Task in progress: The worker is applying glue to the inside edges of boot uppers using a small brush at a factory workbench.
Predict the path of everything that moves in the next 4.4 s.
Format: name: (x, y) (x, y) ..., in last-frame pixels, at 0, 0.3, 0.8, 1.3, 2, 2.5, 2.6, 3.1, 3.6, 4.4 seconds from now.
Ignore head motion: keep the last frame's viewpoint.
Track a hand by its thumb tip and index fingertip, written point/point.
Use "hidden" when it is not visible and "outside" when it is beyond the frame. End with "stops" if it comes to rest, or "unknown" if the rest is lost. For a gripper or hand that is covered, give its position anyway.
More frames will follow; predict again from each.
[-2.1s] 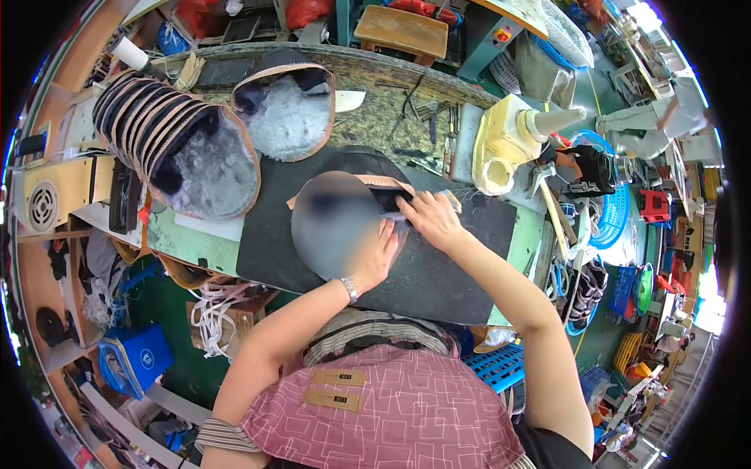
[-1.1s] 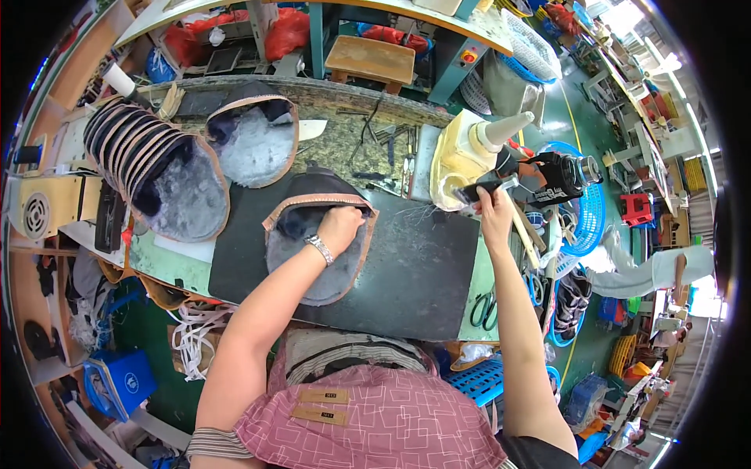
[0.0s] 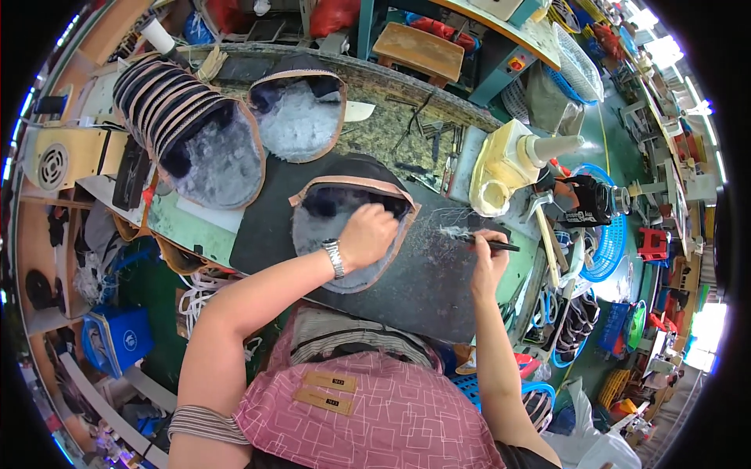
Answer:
black-handled glue brush: (479, 240) (448, 258) (377, 260) (370, 270) (367, 271) (426, 115) (391, 86) hidden hidden (389, 216)
fur-lined boot upper: (350, 225) (350, 227) (355, 228) (352, 236) (356, 240) (378, 218) (363, 209) (233, 159) (244, 149) (244, 149)
fur-lined boot upper: (298, 110) (298, 110) (298, 110) (298, 110) (298, 110) (298, 110) (298, 110) (316, 110) (328, 214) (336, 214)
left hand: (386, 233)/(392, 223) (343, 173)/(347, 167) (336, 247)/(333, 235) (339, 262)/(337, 250) (347, 245)/(346, 246) (321, 206)/(317, 185) (292, 188)/(296, 168) (195, 115)/(200, 91) (378, 251)/(373, 246) (373, 257)/(377, 235)
right hand: (478, 237)/(482, 237) (465, 251)/(458, 250) (376, 248)/(374, 249) (371, 260)/(375, 260) (354, 271)/(365, 273) (405, 96)/(413, 102) (369, 92)/(379, 88) (334, 66)/(329, 58) (381, 183)/(383, 172) (395, 228)/(383, 215)

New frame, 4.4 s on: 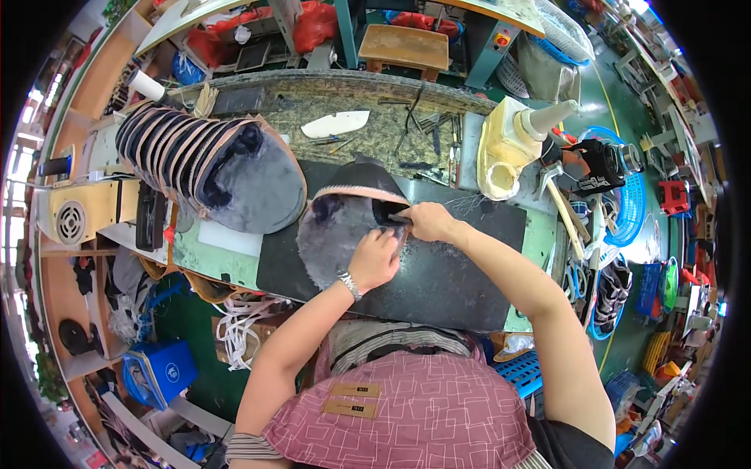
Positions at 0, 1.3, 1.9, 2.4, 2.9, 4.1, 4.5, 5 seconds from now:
black-handled glue brush: (402, 218) (494, 209) (414, 243) (412, 233) (410, 225) (457, 233) (391, 252) (381, 268)
fur-lined boot upper: (351, 225) (366, 233) (365, 242) (362, 235) (366, 238) (368, 246) (376, 222) (366, 228)
left hand: (393, 260)/(394, 239) (408, 227)/(403, 225) (386, 218)/(391, 212) (410, 272)/(405, 245) (405, 251)/(404, 230) (355, 196)/(364, 177) (358, 255)/(353, 239) (332, 250)/(328, 237)
right hand: (410, 229)/(397, 218) (520, 199)/(504, 202) (402, 246)/(414, 238) (423, 232)/(417, 219) (423, 226)/(408, 220) (483, 214)/(475, 218) (391, 230)/(391, 244) (376, 244)/(379, 255)

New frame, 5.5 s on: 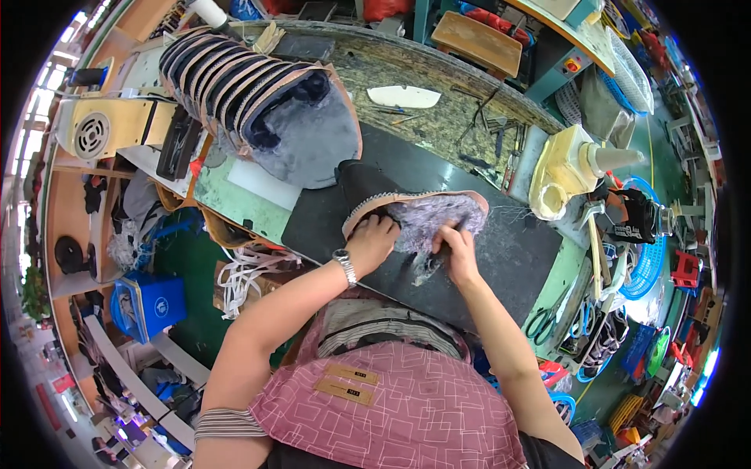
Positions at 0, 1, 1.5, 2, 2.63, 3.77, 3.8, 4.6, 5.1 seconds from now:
black-handled glue brush: (434, 258) (575, 210) (573, 200) (565, 192) stops
fur-lined boot upper: (411, 213) (412, 206) (397, 164) (286, 135) (299, 87) hidden hidden hidden (345, 120)
long nested stack of boot uppers: (224, 82) (224, 82) (224, 82) (224, 82) (230, 75) hidden hidden hidden (243, 85)
short nested stack of boot uppers: hidden hidden hidden hidden hidden (537, 423) (536, 421) (538, 402) (549, 433)
fur-lined boot upper: hidden hidden hidden hidden hidden hidden hidden (527, 450) outside
left hand: (391, 241)/(395, 226) (393, 250)/(404, 228) (344, 136)/(342, 101) (295, 94)/(294, 69) (278, 77)/(272, 57) (503, 415)/(526, 406) (500, 427)/(521, 416) (533, 394)/(548, 371) (541, 402)/(559, 391)
right hand: (442, 229)/(436, 238) (579, 206)/(576, 212) (574, 193)/(571, 200) (392, 165)/(414, 123) (329, 61)/(320, 45) (523, 447)/(526, 459) (525, 451)/(528, 465) (536, 429)/(545, 426) (546, 453)/(545, 456)

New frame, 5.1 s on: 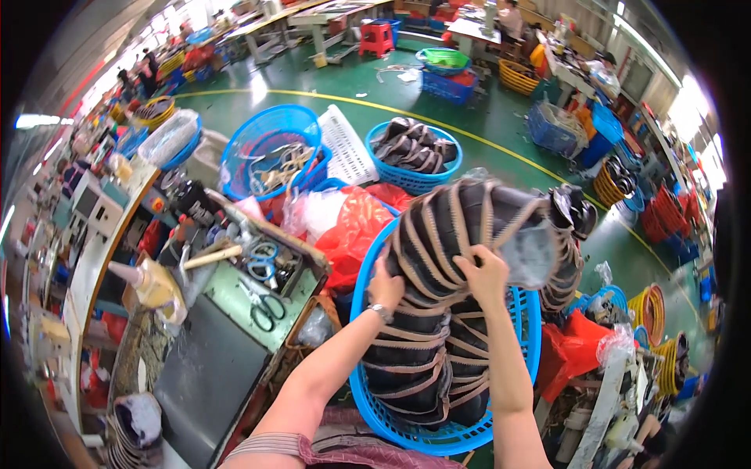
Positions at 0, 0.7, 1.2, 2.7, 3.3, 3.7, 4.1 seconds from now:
black-handled glue brush: (160, 305) (160, 305) (160, 305) (160, 305) (169, 293) (185, 278) (201, 374)
short nested stack of boot uppers: (458, 240) (241, 332) (122, 374) stops
fur-lined boot upper: (523, 240) (303, 351) (170, 405) (211, 401) (213, 404) (218, 408) (231, 410)
left hand: (393, 277)/(380, 253) (209, 340)/(190, 301) (108, 350)/(102, 340) (240, 402)/(225, 393) (222, 386)/(223, 391) (215, 395)/(220, 396) (216, 391)/(222, 392)
right hand: (459, 259)/(470, 254) (326, 405)/(324, 385) (157, 408)/(139, 385) (210, 386)/(209, 386) (164, 291)/(168, 284) (180, 271)/(186, 274) (203, 381)/(199, 373)

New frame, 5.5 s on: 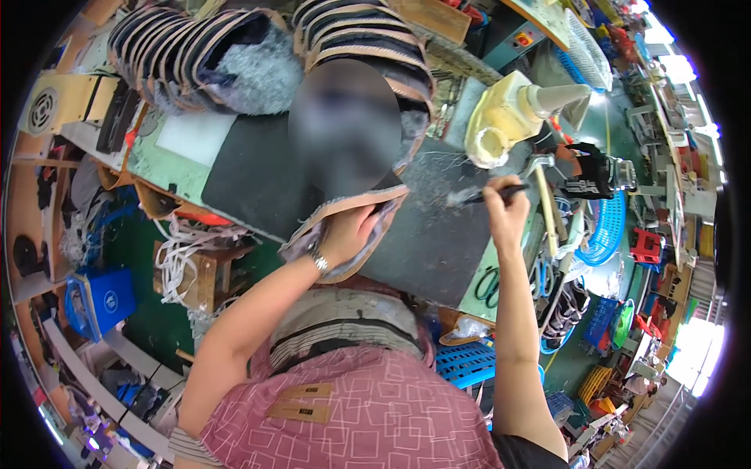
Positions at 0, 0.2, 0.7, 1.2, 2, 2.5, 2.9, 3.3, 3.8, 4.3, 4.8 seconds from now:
black-handled glue brush: (487, 195) (494, 176) (529, 192) (424, 225) (400, 244) (388, 241) (368, 252) (369, 253) (356, 266) (403, 248) (362, 257)
fur-lined boot upper: (346, 223) (347, 201) (357, 227) (339, 228) (396, 201) (380, 207) (381, 219) (377, 210) (351, 210) (380, 214) (377, 213)
left hand: (375, 217)/(379, 203) (374, 220)/(383, 198) (388, 197)/(392, 184) (383, 209)/(397, 198) (349, 170)/(365, 134) (332, 245)/(350, 226) (328, 228)/(340, 210) (334, 232)/(344, 218) (329, 214)/(328, 207) (350, 215)/(351, 207) (353, 207)/(357, 206)
right hand: (485, 191)/(490, 187) (490, 177)/(498, 169) (525, 189)/(533, 192) (421, 222)/(434, 223) (419, 221)/(415, 226) (391, 223)/(384, 226) (371, 235)/(368, 240) (370, 235)/(367, 239) (359, 237)/(354, 235) (403, 241)/(400, 242) (351, 256)/(364, 257)

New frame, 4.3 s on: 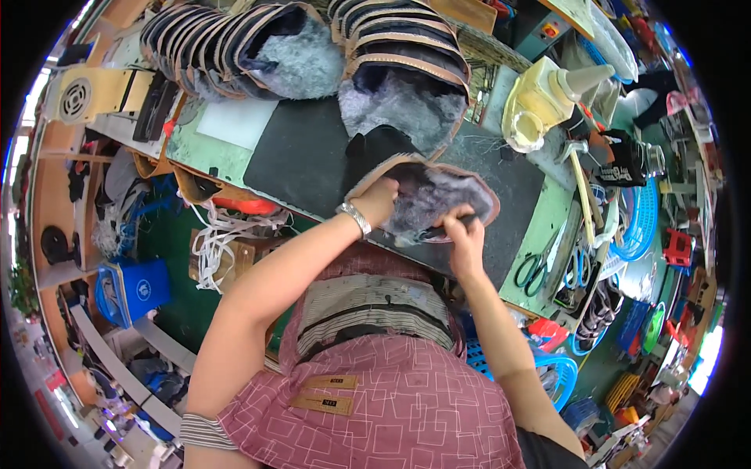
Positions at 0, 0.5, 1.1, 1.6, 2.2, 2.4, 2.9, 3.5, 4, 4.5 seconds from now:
black-handled glue brush: (446, 227) (405, 235) hidden hidden (475, 180) (472, 183) (465, 191) (458, 192) (535, 139) (551, 156)
fur-lined boot upper: (422, 196) (418, 197) (388, 180) (201, 118) (197, 128) stops
fur-lined boot upper: (402, 103) (402, 103) (405, 92) (398, 139) (376, 181) (390, 185) (394, 180) (392, 178) (386, 185) (377, 192)
left hand: (392, 197)/(393, 190) (395, 189)/(398, 189) (319, 140)/(328, 121) (191, 112)/(162, 102) (407, 229)/(417, 212) (407, 230)/(418, 212) (413, 227)/(420, 214) (416, 222)/(421, 212) (424, 195)/(417, 188) (407, 173)/(402, 167)
right hand: (446, 219)/(443, 221) (394, 235)/(407, 237) (443, 81)/(452, 66) (453, 104)/(452, 88) (438, 193)/(432, 179) (441, 179)/(437, 174) (434, 165)/(442, 166) (430, 165)/(430, 166) (543, 139)/(537, 133) (565, 146)/(557, 155)

